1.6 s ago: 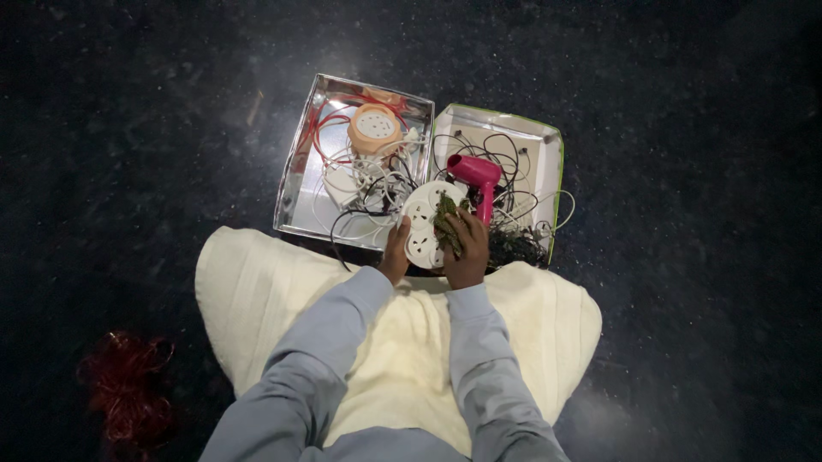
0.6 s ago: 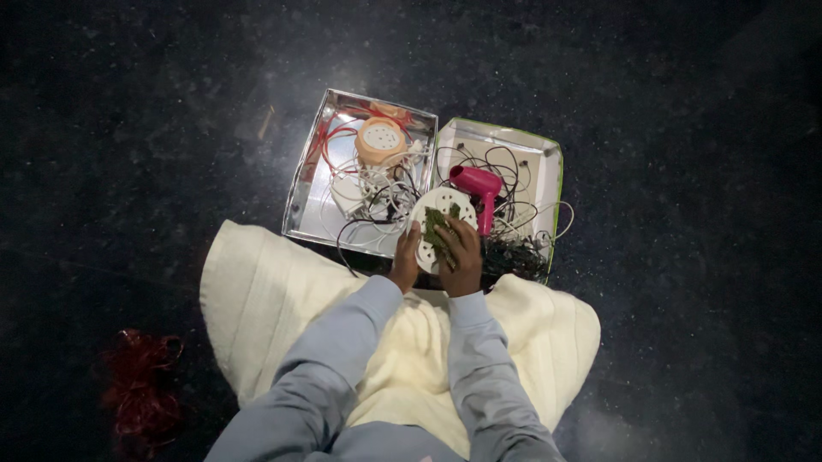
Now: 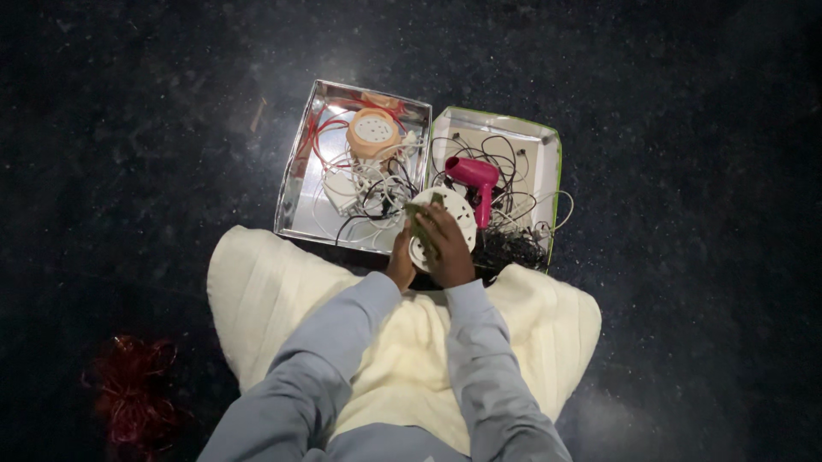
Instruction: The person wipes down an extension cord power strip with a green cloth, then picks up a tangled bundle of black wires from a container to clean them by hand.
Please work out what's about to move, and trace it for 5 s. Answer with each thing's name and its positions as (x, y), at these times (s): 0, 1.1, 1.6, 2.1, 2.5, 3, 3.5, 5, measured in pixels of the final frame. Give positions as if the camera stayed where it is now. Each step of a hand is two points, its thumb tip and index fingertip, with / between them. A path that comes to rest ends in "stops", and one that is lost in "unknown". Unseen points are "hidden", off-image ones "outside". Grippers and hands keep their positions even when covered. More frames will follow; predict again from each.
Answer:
round white power strip: (441, 228) (431, 219) (424, 216) (442, 230) (422, 215) (419, 214) (443, 231) (444, 236)
green cloth: (424, 223) (416, 225) (436, 217) (429, 214) (413, 230) (413, 230) (435, 212) (448, 212)
left hand: (405, 224)/(425, 219) (394, 217)/(416, 209) (386, 215)/(410, 205) (407, 224)/(424, 220) (384, 215)/(407, 204) (380, 214)/(406, 205) (412, 226)/(426, 219) (419, 232)/(427, 224)
right hand: (426, 240)/(419, 215) (420, 251)/(407, 227) (444, 236)/(436, 214) (433, 240)/(423, 215) (426, 253)/(414, 237) (426, 252)/(415, 238) (438, 239)/(430, 209) (454, 235)/(451, 203)

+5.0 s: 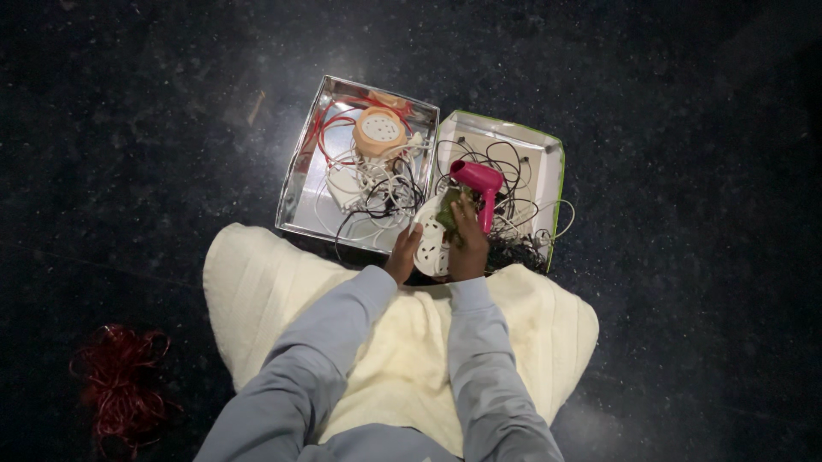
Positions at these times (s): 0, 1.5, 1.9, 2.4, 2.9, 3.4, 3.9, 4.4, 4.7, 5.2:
round white power strip: (443, 235) (429, 226) (430, 224) (428, 231) (425, 239) (425, 239) (430, 237) (420, 227) (432, 238) (418, 227)
green cloth: (450, 210) (418, 238) (425, 241) (423, 240) (434, 235) (425, 228) (415, 224) (421, 227) (425, 211) (439, 244)
left hand: (418, 229)/(426, 222) (397, 229)/(413, 221) (399, 223)/(417, 218) (399, 225)/(415, 218) (401, 231)/(415, 226) (397, 230)/(413, 226) (396, 232)/(409, 224) (385, 229)/(403, 220) (401, 238)/(413, 230) (381, 230)/(399, 219)
right hand: (454, 233)/(453, 201) (430, 259)/(416, 240) (434, 263)/(423, 243) (430, 263)/(421, 242) (432, 256)/(436, 228) (429, 252)/(422, 222) (424, 251)/(414, 222) (434, 254)/(421, 224) (435, 239)/(424, 207) (458, 268)/(437, 239)

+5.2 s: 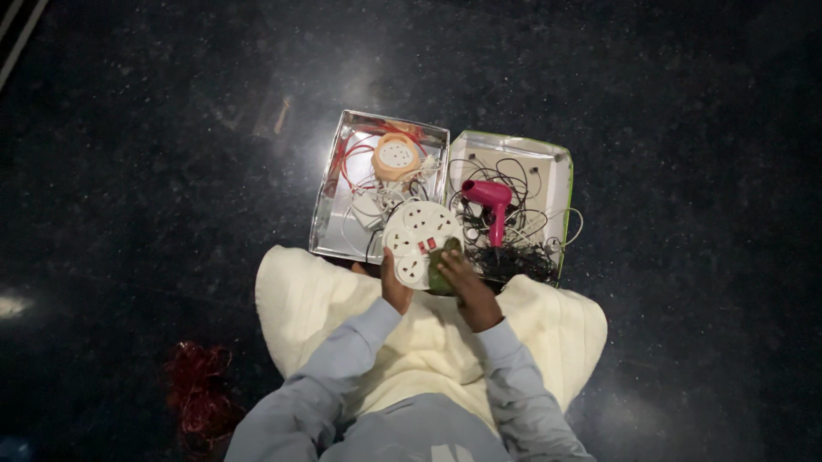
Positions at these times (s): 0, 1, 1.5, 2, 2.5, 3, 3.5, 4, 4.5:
round white power strip: (424, 244) (424, 254) (424, 260) (429, 258) stops
green cloth: (443, 267) (406, 272) (427, 245) (418, 278) (430, 246) (407, 271) (444, 264) (446, 272) (405, 271)
left hand: (385, 251)/(405, 235) (387, 259)/(409, 251) (392, 258)/(415, 250) stops
right hand: (465, 289)/(440, 263) (415, 302)/(401, 273) (437, 270)/(425, 241) (421, 307)/(411, 274) (443, 266)/(430, 239) (409, 309)/(399, 271) (451, 285)/(441, 259) (461, 296)/(442, 269) (407, 306)/(398, 270)

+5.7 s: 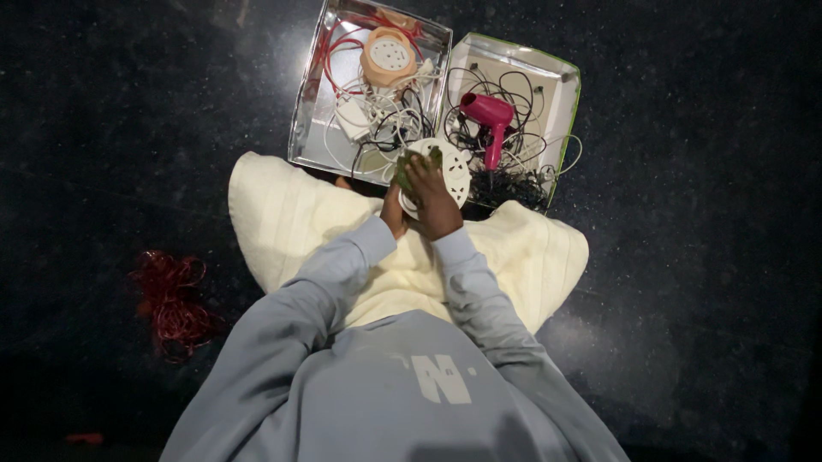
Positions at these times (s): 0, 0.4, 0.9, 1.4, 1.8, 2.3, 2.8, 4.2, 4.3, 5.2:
green cloth: (411, 171) (431, 201) (454, 175) (436, 159) (449, 186) (421, 176) (443, 199) (412, 201) (407, 192) (436, 161)
right hand: (404, 214)/(407, 166) (430, 226)/(424, 200) (462, 194)/(455, 163) (423, 189)/(413, 160) (454, 207)/(452, 176) (407, 218)/(409, 171) (442, 222)/(440, 194) (415, 222)/(408, 189) (411, 213)/(404, 176) (445, 185)/(440, 150)

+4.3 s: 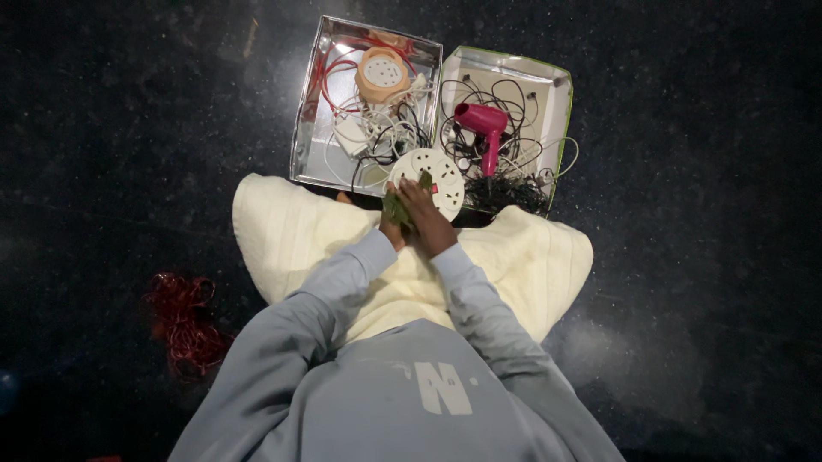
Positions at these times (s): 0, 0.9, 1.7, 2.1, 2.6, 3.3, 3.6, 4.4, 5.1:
round white power strip: (426, 186) (427, 195) (421, 185) (424, 191) (429, 191) (426, 184) (423, 182) (426, 194) (422, 218)
green cloth: (402, 205) (430, 173) (432, 211) (436, 178) (404, 172) (446, 187) (439, 208) (405, 189) (429, 208)
left hand: (387, 186)/(417, 184) (395, 187)/(414, 180) (383, 181)/(407, 171) (391, 182)/(412, 174) (396, 185)/(413, 178) (389, 178)/(415, 172) (386, 177)/(410, 169) (386, 186)/(409, 178) (397, 212)/(423, 211)
right hand: (408, 226)/(398, 190) (441, 197)/(433, 162) (441, 229)/(432, 203) (438, 199)/(439, 168) (418, 195)/(404, 163) (459, 211)/(450, 178) (448, 227)/(440, 196) (413, 217)/(404, 182) (441, 227)/(433, 203)

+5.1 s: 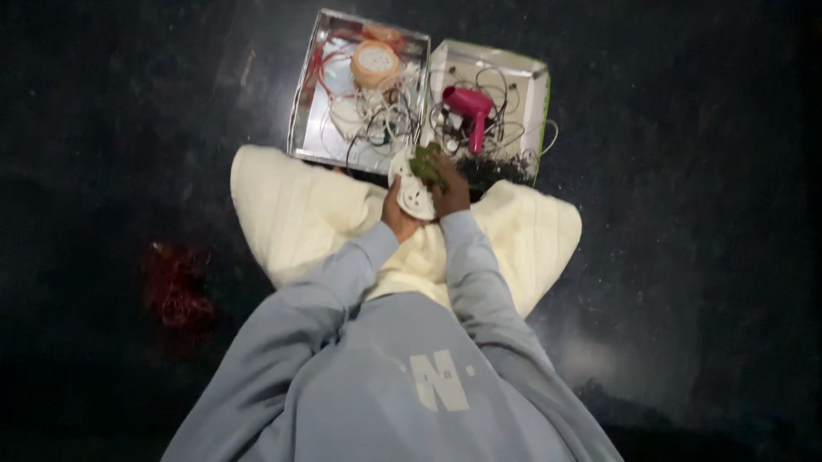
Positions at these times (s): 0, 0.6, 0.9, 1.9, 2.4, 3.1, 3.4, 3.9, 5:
green cloth: (426, 164) (407, 171) (411, 154) (412, 177) (436, 164) (417, 180) (437, 163) (451, 155) (443, 156)
left hand: (397, 174)/(421, 175) (389, 169)/(426, 168) (392, 171)/(425, 168) (391, 163)/(424, 161) (392, 164)/(429, 161) (387, 162)/(420, 156) (393, 165)/(427, 162) stops
right hand: (437, 184)/(430, 157) (419, 197)/(409, 169) (428, 169)/(417, 147) (417, 202)/(408, 180) (437, 178)/(437, 159) (425, 196)/(418, 179) (442, 176)/(444, 159) (456, 170)/(459, 154) (451, 173)/(450, 159)

